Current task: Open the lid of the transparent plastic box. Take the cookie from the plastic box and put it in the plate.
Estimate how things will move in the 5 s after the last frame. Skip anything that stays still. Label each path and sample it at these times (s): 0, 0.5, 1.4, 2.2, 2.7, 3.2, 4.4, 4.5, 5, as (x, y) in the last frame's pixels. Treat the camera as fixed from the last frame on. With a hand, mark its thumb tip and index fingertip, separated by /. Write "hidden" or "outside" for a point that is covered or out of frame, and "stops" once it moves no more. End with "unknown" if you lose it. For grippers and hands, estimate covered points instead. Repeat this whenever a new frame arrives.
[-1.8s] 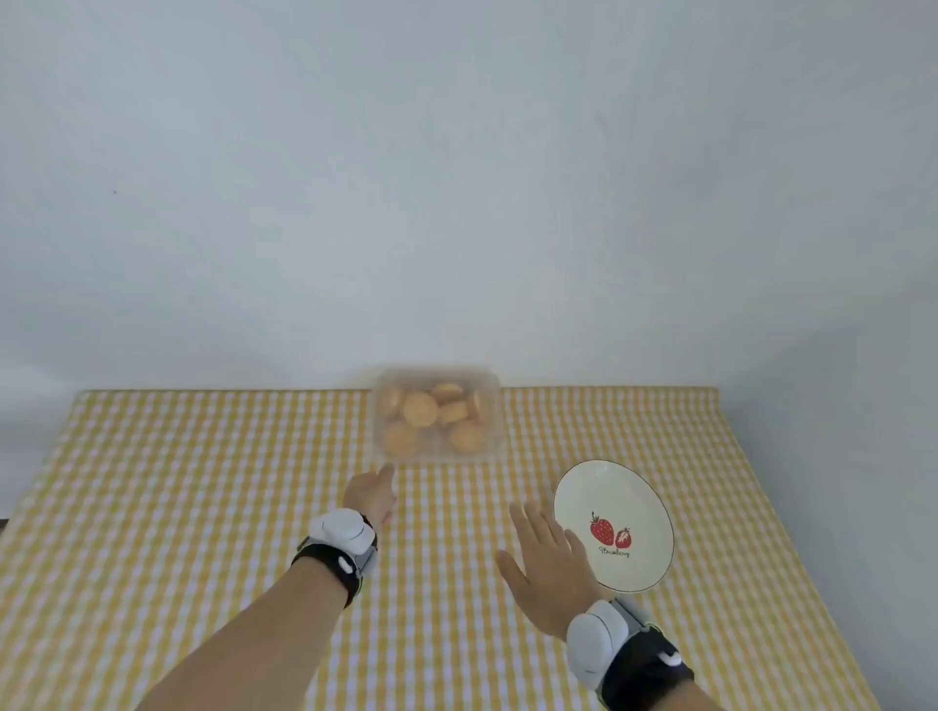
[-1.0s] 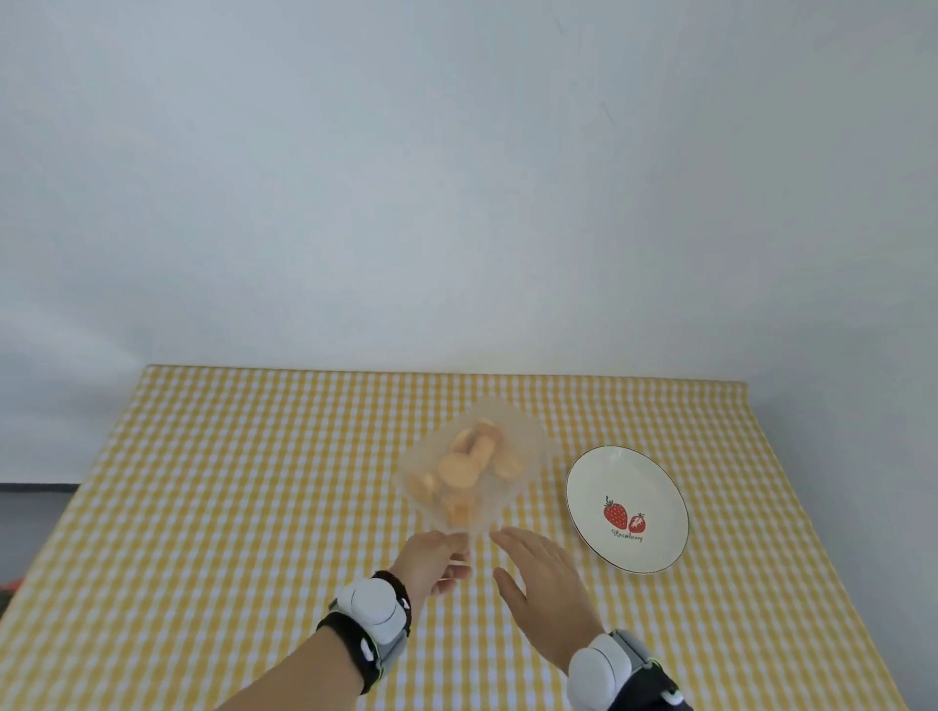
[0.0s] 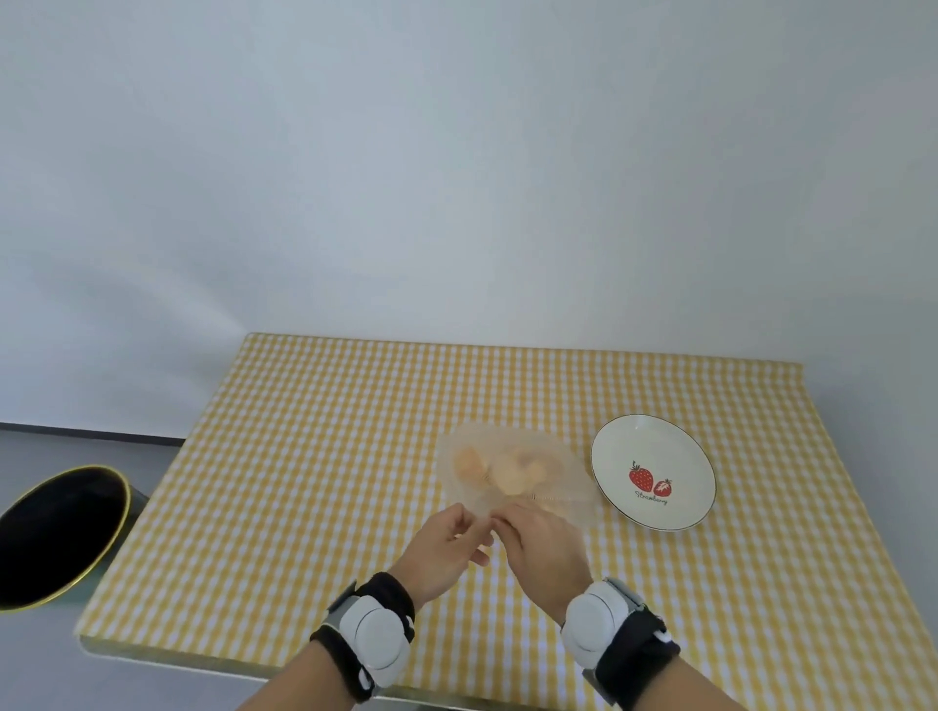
transparent plastic box: (516, 478) (502, 485) (478, 460) stops
round golden cookie: (507, 475) (507, 475) (507, 475) (515, 483) (633, 507) (620, 480) (628, 479) stops
round golden cookie: hidden hidden (506, 475) (574, 471) (680, 510) (667, 491) stops
round golden cookie: hidden hidden hidden hidden (523, 497) (523, 497) (525, 483) (539, 469) (638, 443)
round golden cookie: hidden hidden hidden (540, 488) (540, 488) (540, 488) (559, 465) (584, 457) (680, 453)
left hand: (490, 516)/(486, 537) (441, 560)/(446, 578) (448, 527)/(443, 489) (530, 484)/(515, 455) (643, 508)/(638, 475) (625, 503)/(613, 465) (531, 485)/(526, 468) (546, 475)/(539, 460) (637, 445)/(637, 429)
right hand: (500, 515)/(488, 526) (502, 447)/(498, 457) (491, 520)/(498, 479) (559, 476)/(583, 451) (674, 516)/(692, 494) (656, 512)/(685, 484) (559, 468)/(564, 460) (586, 464)/(591, 452) (691, 460)/(687, 442)

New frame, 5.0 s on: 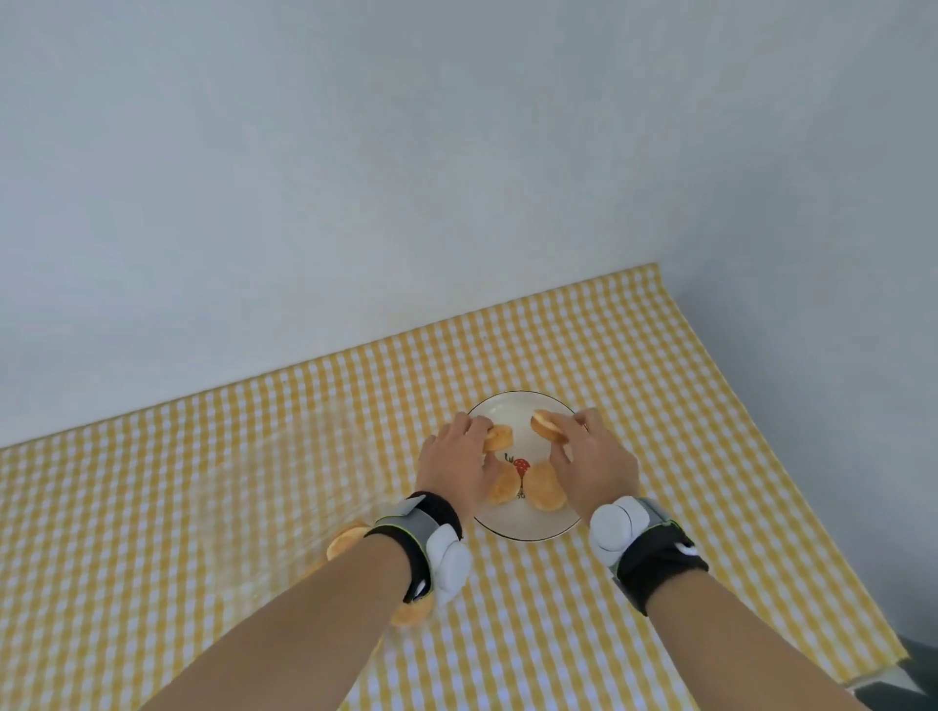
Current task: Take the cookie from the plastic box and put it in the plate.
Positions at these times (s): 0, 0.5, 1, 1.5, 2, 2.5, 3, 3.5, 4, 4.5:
round golden cookie: (347, 542) (347, 542) (352, 551) (364, 533) (388, 530) (479, 461) stops
round golden cookie: (412, 610) (411, 600) (411, 591) (466, 551) (520, 511) (573, 472) (567, 468) (577, 473) stops
round golden cookie: (319, 589) (319, 589) (319, 589) (319, 589) (319, 589) (319, 589) (319, 589) (319, 589) (324, 584) (337, 571)
round golden cookie: (352, 644) (352, 644) (352, 644) (352, 644) (352, 644) (352, 644) (352, 644) (352, 644) (401, 620) (452, 594)
left hand: (492, 450)/(490, 425) (486, 485)/(482, 449) (352, 576)/(341, 545) (339, 615)/(361, 547) (373, 565)/(374, 504) (498, 483)/(465, 443) (439, 499)/(408, 447) (295, 619)/(283, 572) (311, 620)/(303, 571) (344, 594)/(317, 566)
right hand: (558, 441)/(550, 418) (548, 471)/(541, 442) (394, 599)/(393, 553) (383, 614)/(401, 572) (437, 588)/(459, 535) (561, 483)/(584, 453) (533, 490)/(563, 451) (339, 651)/(365, 580) (339, 646)/(367, 591) (422, 614)/(461, 552)

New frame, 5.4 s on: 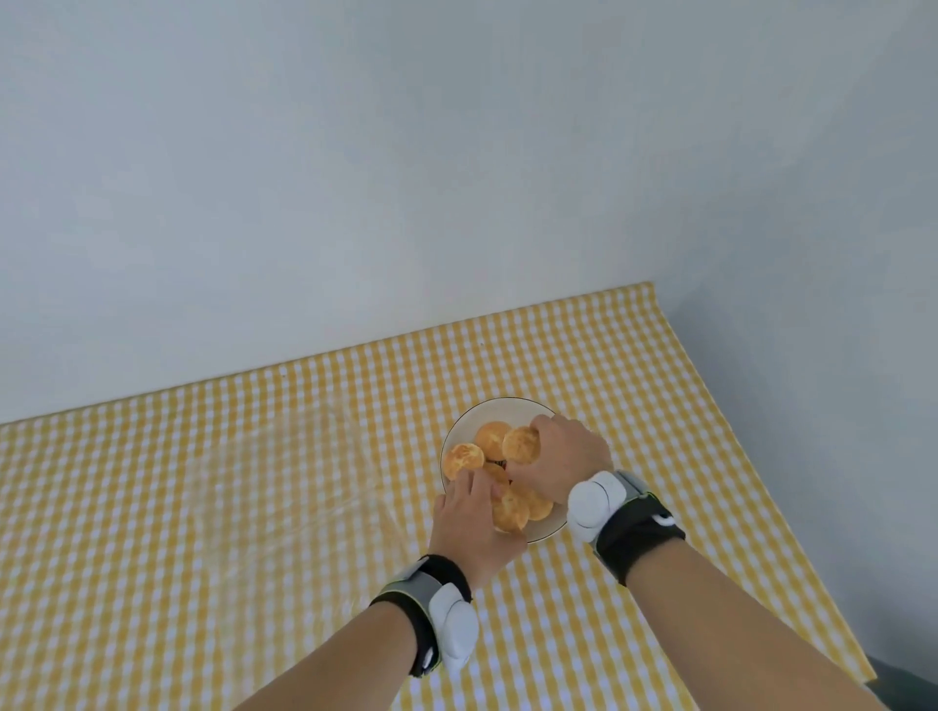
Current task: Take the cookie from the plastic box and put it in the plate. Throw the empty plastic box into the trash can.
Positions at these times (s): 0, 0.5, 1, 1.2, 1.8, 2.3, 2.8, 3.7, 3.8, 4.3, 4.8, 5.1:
transparent plastic box: (298, 531) (298, 531) (298, 531) (308, 544) (335, 575) (348, 579) (345, 556) outside outside outside outside outside
left hand: (519, 533)/(501, 495) (465, 538)/(445, 508) (214, 546)/(172, 541) (213, 549)/(206, 540) (177, 632)/(202, 610) (222, 698)/(222, 667) (199, 706)/(189, 700) outside outside outside outside outside
right hand: (502, 460)/(533, 434) (538, 448)/(542, 429) (416, 574)/(408, 560) (413, 597)/(404, 586) (428, 571)/(401, 603) (412, 624)/(416, 599) (400, 617)/(411, 607) outside/(86, 686) outside outside outside outside

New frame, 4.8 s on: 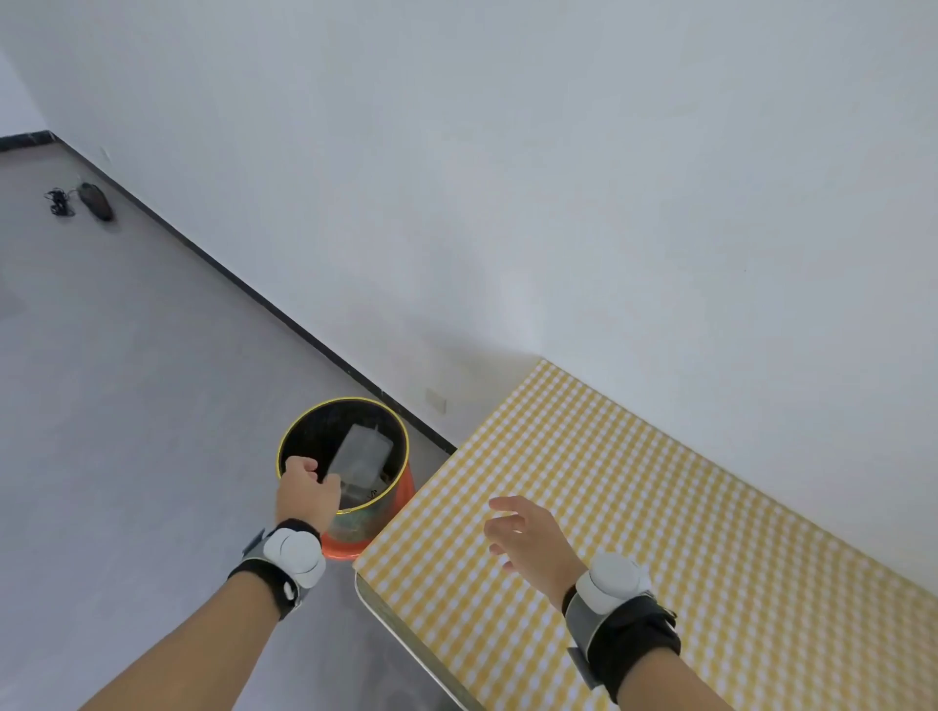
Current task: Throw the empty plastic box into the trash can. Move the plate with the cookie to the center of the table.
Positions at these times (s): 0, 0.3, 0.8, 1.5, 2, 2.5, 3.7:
left hand: (332, 481)/(318, 468) (403, 495)/(392, 477) (639, 577)/(632, 556) outside outside outside (918, 667)/(886, 645)
right hand: (489, 527)/(487, 505) (531, 538)/(529, 516) (786, 670)/(772, 640) outside outside outside outside

